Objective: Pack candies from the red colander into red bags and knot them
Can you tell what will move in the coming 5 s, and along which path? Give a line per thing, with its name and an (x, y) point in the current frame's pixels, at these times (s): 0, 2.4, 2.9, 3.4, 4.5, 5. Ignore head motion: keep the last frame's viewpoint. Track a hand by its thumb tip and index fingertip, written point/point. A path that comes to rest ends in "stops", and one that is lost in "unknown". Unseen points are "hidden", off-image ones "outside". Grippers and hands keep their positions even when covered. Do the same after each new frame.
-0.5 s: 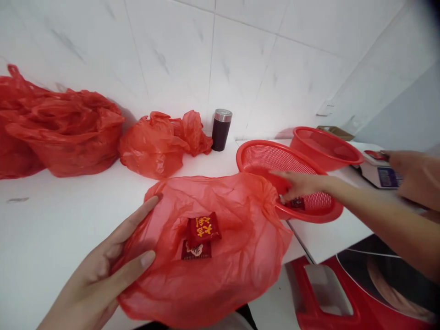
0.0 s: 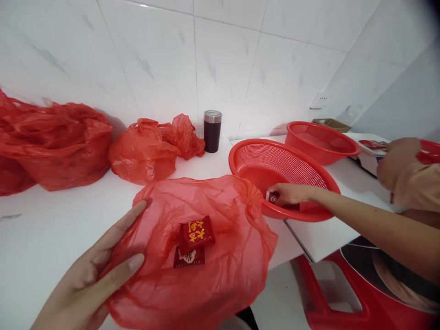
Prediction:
red plastic bag: (196, 249) (178, 268) (171, 237) hidden (149, 253) (170, 217)
handful of dark red wrapped candies: (278, 199) (197, 275) hidden hidden hidden hidden
left hand: (151, 249)/(142, 208) (78, 278)/(91, 274) unknown
right hand: (276, 203)/(273, 202) (233, 166)/(226, 160) (275, 149)/(266, 148) (147, 102)/(163, 82) (159, 179)/(147, 170) (216, 177)/(217, 185)

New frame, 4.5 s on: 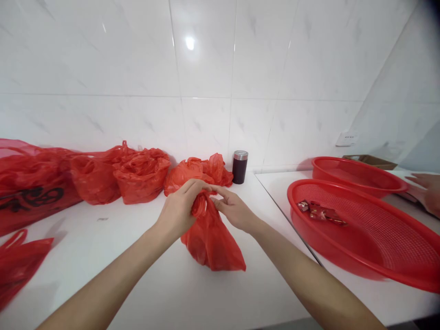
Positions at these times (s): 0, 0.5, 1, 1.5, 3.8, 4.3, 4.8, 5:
red plastic bag: (212, 237) (213, 228) (217, 228) (219, 227) hidden (75, 245) stops
red plastic bag: (217, 169) (217, 169) (217, 169) (217, 169) (217, 169) (224, 171) (234, 176) (221, 219)
left hand: (193, 203)/(209, 192) (175, 223)/(180, 233) (199, 210)/(204, 208) (203, 211)/(199, 214) unknown
right hand: (210, 197)/(202, 191) (245, 203)/(245, 210) (233, 215)/(238, 216) (237, 220)/(237, 221) (235, 208)/(239, 204) unknown

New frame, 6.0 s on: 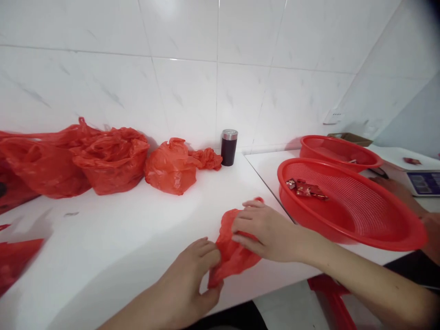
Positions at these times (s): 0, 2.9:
red plastic bag: (235, 243) (247, 248)
bunch of shiny red wrapped candies: (306, 189) (255, 204)
left hand: (214, 285)/(218, 288) (205, 244)/(212, 207)
right hand: (234, 239)/(237, 241) (266, 210)/(251, 204)

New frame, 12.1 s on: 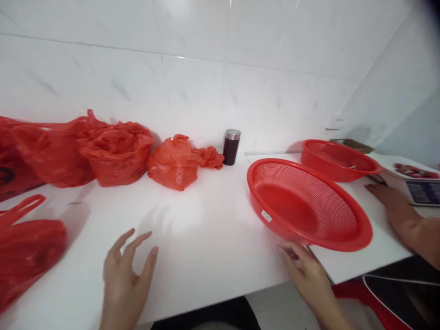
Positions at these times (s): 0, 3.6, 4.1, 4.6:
crumpled red plastic bag: (210, 158) (210, 158) (208, 153) (210, 191)
left hand: (162, 250)/(158, 236) (167, 267)/(182, 256) unknown
right hand: (279, 251)/(277, 251) outside (208, 170)/(208, 165) (225, 186)/(219, 188)

